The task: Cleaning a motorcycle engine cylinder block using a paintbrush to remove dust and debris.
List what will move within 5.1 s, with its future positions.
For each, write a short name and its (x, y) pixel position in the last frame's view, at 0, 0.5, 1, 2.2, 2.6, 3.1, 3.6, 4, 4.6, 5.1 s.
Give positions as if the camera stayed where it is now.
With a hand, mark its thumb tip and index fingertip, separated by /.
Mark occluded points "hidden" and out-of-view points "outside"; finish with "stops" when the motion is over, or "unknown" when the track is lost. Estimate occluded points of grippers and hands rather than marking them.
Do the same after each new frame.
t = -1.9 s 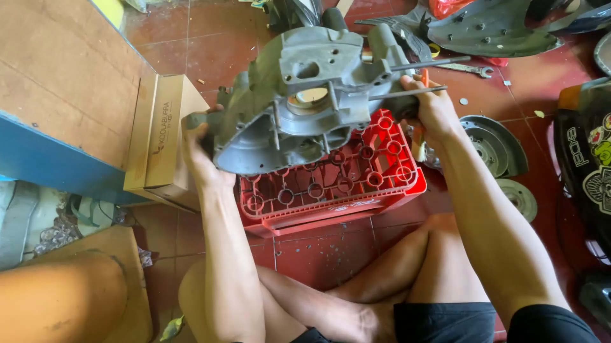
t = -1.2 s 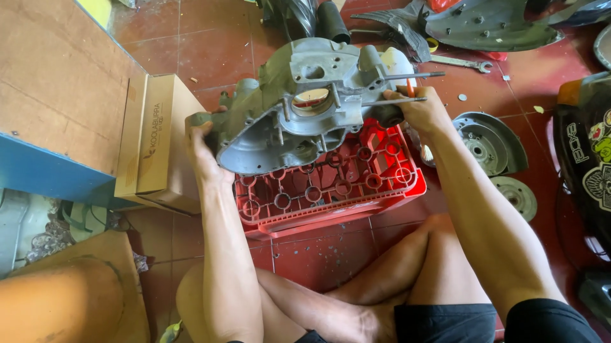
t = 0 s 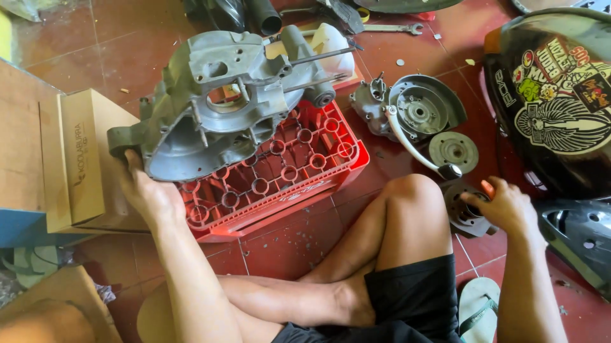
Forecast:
orange-handled paintbrush: (488, 189) (477, 200) (532, 223) (336, 196) (332, 193) (312, 184) (309, 183) (328, 186) (244, 261) (265, 201)
dark finned engine cylinder block: (468, 210) (466, 206) (501, 231) (261, 205) (223, 208) (218, 197) (219, 188) (215, 188) stops
left hand: (128, 156)/(127, 143) (141, 182)/(115, 169) (139, 206)/(111, 197) (237, 217)/(246, 193) (227, 221)/(204, 180) (226, 203)/(204, 164) (200, 177)/(198, 152) (182, 172)/(190, 155) stops
right hand: (463, 198)/(494, 181) (457, 206)/(481, 191) (501, 223)/(535, 214) (317, 174)/(309, 184) (311, 180)/(298, 158) (276, 187)/(277, 174) (276, 184)/(280, 169) (368, 158)/(332, 173) (228, 261)/(227, 259) (261, 222)/(256, 201)

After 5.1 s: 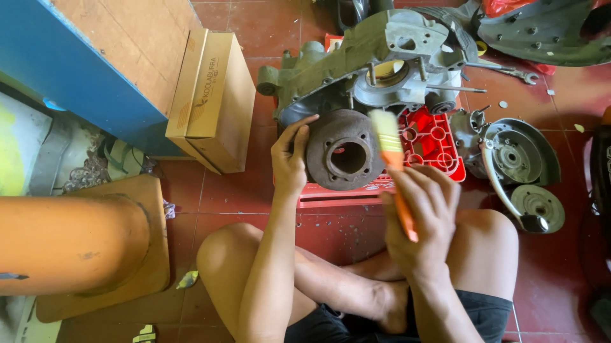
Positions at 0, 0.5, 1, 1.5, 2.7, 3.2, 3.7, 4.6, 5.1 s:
orange-handled paintbrush: (396, 173) (401, 151) (396, 206) (347, 202) (379, 188) (365, 213) (371, 226) (352, 172) (370, 220)
right hand: (382, 192)/(389, 171) (392, 159)/(393, 140) (389, 203)/(385, 195) (342, 209)/(337, 199) (382, 195)/(372, 187) (365, 218)/(363, 213) (365, 235)/(362, 225) (343, 191)/(337, 177) (374, 248)/(362, 235)

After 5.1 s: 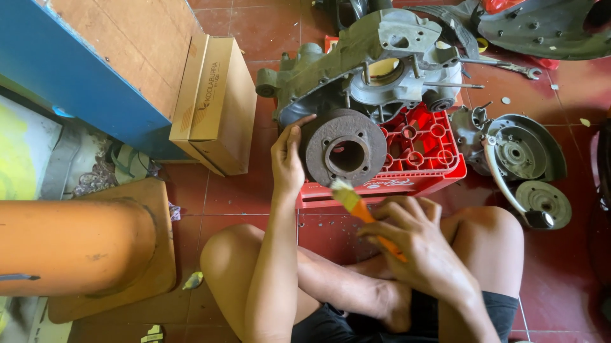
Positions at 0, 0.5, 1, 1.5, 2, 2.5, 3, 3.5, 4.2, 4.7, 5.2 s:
orange-handled paintbrush: (368, 219) (369, 236) (425, 178) (347, 173) (410, 197) (401, 206) (397, 213) (386, 207) (356, 222) (379, 200) (374, 178)
right hand: (373, 247)/(361, 234) (363, 260)/(354, 242) (412, 187)/(412, 177) (346, 187)/(344, 173) (414, 203)/(408, 197) (402, 222)/(404, 207) (398, 227)/(395, 212) (380, 210)/(381, 202) (353, 235)/(347, 219) (372, 214)/(372, 197) (367, 188)/(363, 171)

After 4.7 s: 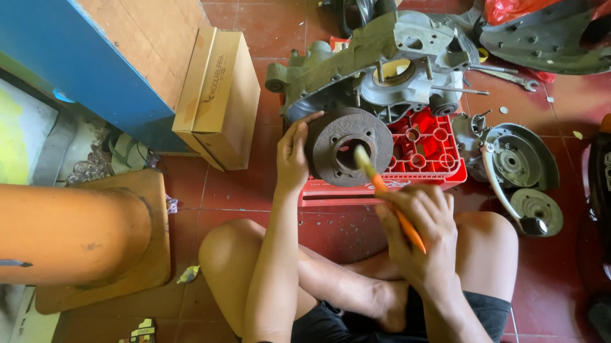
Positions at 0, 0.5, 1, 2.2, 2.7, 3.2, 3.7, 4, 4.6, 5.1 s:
orange-handled paintbrush: (388, 197) (382, 175) (397, 183) (420, 199) (356, 189) (376, 153) (438, 154) (390, 172) (383, 172) (433, 213)
left hand: (303, 125)/(322, 116) (306, 125)/(326, 115) (306, 127)/(327, 116) (306, 125)/(327, 114) (307, 125)/(327, 114) (311, 125)/(328, 114) (312, 142)/(310, 141) (311, 146)/(311, 142) (310, 145)/(311, 140) (311, 142)/(313, 137)
right hand: (380, 210)/(381, 194) (375, 185)/(371, 168) (409, 183)/(388, 184) (426, 193)/(410, 201) (350, 191)/(344, 188) (373, 149)/(368, 149) (411, 140)/(408, 130) (351, 183)/(397, 126) (412, 198)/(380, 170) (463, 198)/(432, 212)

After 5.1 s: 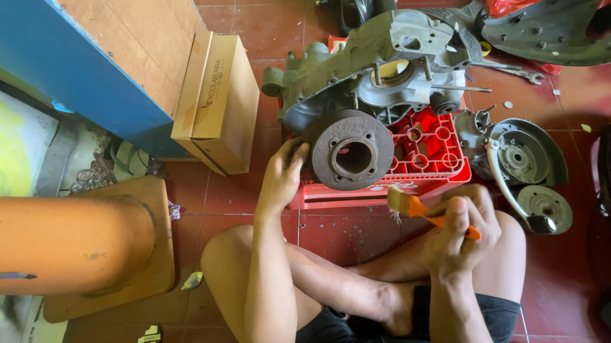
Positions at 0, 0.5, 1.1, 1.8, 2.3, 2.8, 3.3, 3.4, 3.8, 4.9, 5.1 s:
orange-handled paintbrush: (432, 215) (396, 198) (375, 182) (385, 174) (387, 168) (435, 191) (365, 203) (375, 213) (387, 201) (387, 228) (376, 223)
dark finned engine cylinder block: (348, 150) (347, 151) (338, 160) (341, 157) (337, 155) (334, 148) stops
left hand: (307, 146)/(310, 141) (307, 144)/(310, 143) (321, 162)/(304, 156) (355, 158)/(321, 153) (347, 174)/(330, 124) (329, 150)/(324, 119) (311, 139)/(321, 120) stops
right hand: (462, 199)/(431, 213) (326, 199)/(384, 136) (325, 205)/(384, 134) (353, 192)/(360, 131) (353, 185)/(357, 131) (486, 179)/(442, 164) (360, 225)/(362, 207) (371, 228)/(372, 215) (382, 224)/(391, 211) (389, 241)/(383, 232) (378, 242)/(373, 231)

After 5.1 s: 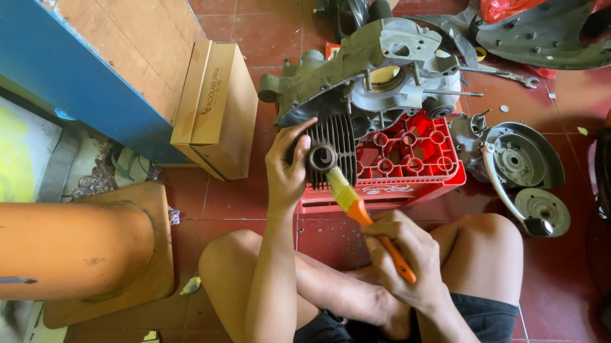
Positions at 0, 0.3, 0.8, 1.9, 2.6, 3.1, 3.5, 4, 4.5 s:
orange-handled paintbrush: (369, 224) (359, 214) (409, 173) (365, 95) (395, 197) (390, 216) (421, 195) (388, 216) (340, 238)
left hand: (310, 140)/(314, 122) (309, 140)/(315, 123) (309, 137)/(316, 120) (295, 132)/(307, 130) stops
right hand: (371, 243)/(366, 232) (364, 233)/(357, 221) (406, 187)/(416, 172) (359, 96)/(363, 90) (385, 198)/(385, 183) (388, 219)/(394, 207) (424, 198)/(419, 190) (387, 229)/(394, 213) (331, 254)/(330, 252)

